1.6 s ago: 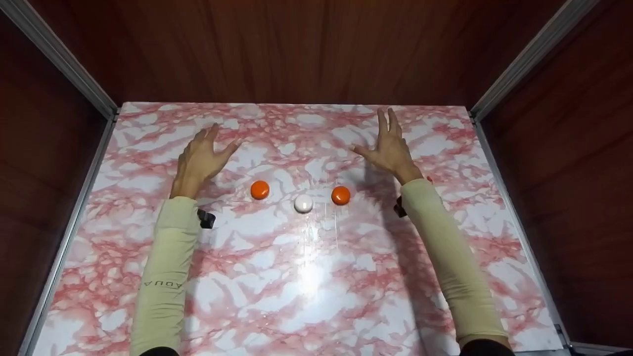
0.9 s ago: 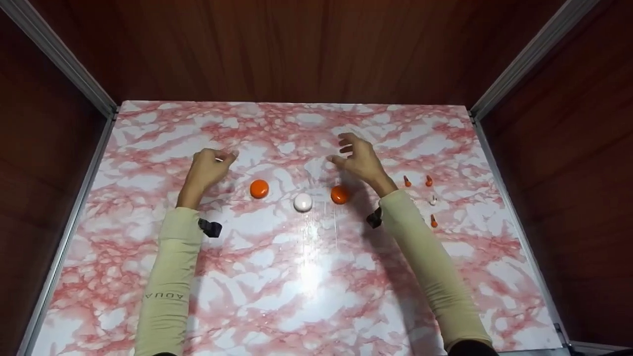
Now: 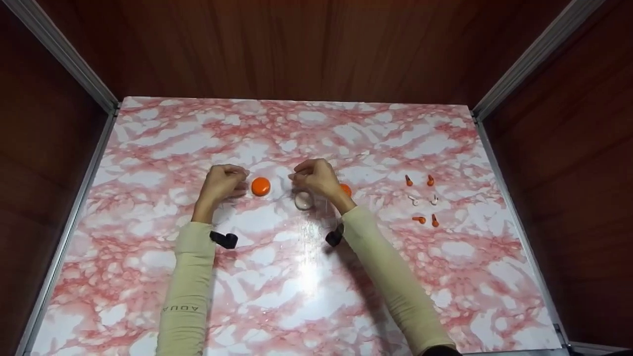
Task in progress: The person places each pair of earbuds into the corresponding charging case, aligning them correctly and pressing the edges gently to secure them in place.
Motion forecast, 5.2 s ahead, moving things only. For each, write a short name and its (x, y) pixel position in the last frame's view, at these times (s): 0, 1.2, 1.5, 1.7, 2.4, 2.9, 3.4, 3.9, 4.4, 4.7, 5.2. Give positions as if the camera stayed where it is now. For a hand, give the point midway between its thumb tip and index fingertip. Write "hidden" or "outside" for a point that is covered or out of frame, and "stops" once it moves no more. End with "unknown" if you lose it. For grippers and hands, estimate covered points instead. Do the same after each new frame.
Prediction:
round orange charging case: (260, 186) (261, 188) (261, 183) (262, 180) (274, 174) (289, 174) (305, 175) (316, 176) (320, 177) stops
left hand: (252, 170) (260, 180) (260, 177) (261, 174) (275, 169) (291, 171) (309, 174) (321, 175) (325, 173) stops
right hand: (297, 172) (272, 184) (272, 180) (274, 176) (287, 169) (300, 167) (316, 169) (328, 169) stops

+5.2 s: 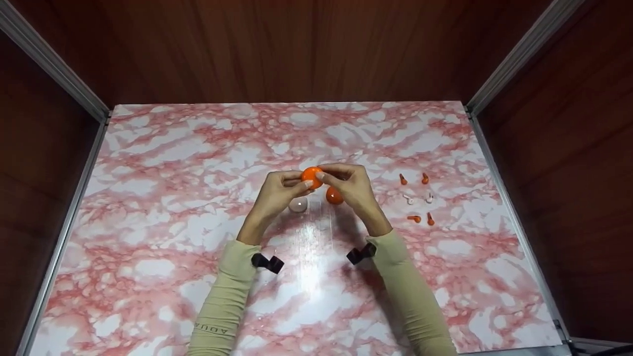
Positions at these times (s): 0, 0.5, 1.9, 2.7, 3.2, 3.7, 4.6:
right hand: (321, 168) (321, 168) (322, 167) (325, 168) (324, 169) (326, 167) (364, 161)

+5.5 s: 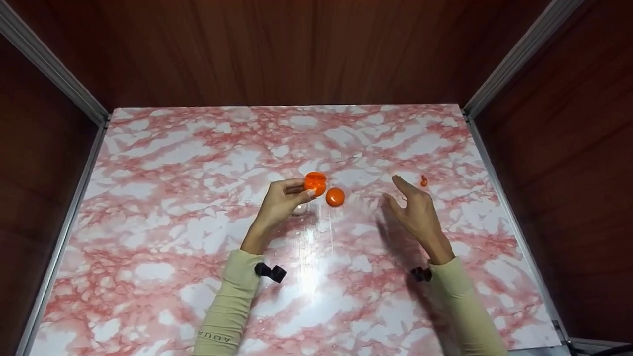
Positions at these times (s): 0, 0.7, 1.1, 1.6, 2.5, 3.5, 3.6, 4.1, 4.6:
orange earbud: hidden hidden hidden hidden hidden (394, 210) (390, 208) (372, 199) (356, 188)
right hand: (394, 184) (406, 214) (419, 218) (421, 220) (421, 221) (395, 206) (392, 205) (378, 197) (365, 184)

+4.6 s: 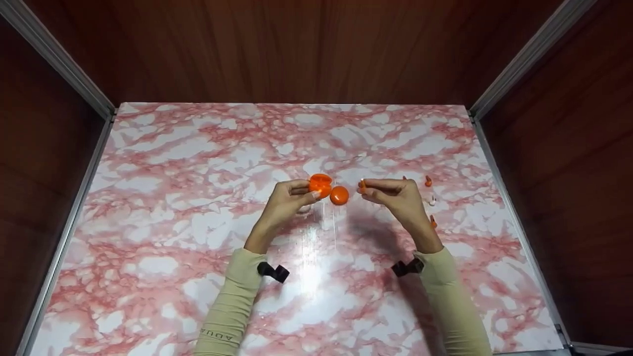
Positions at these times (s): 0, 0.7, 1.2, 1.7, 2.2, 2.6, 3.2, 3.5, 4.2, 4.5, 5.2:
orange earbud: (362, 186) (348, 178) (343, 177) (342, 177) (334, 178) (328, 180) (325, 182) (324, 181) hidden hidden hidden
right hand: (370, 183) (357, 175) (350, 175) (347, 172) (338, 172) (331, 175) (327, 178) stops

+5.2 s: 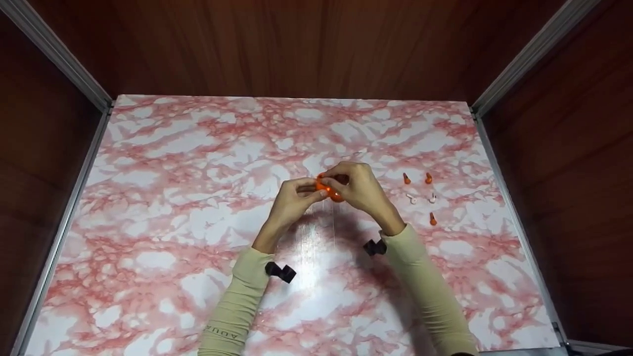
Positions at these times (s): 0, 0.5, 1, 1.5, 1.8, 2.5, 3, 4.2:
right hand: (326, 177) (326, 177) (328, 180) (327, 183) (329, 183) (336, 177) (339, 177) (371, 176)

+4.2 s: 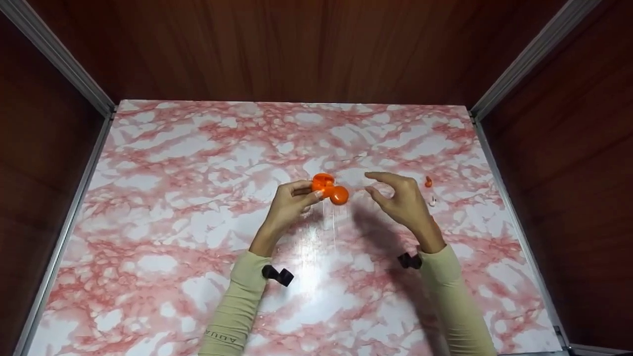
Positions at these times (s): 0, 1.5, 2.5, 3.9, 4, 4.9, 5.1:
right hand: (371, 179) (442, 218) (439, 231) (439, 230) (441, 229) (417, 210) (410, 202)

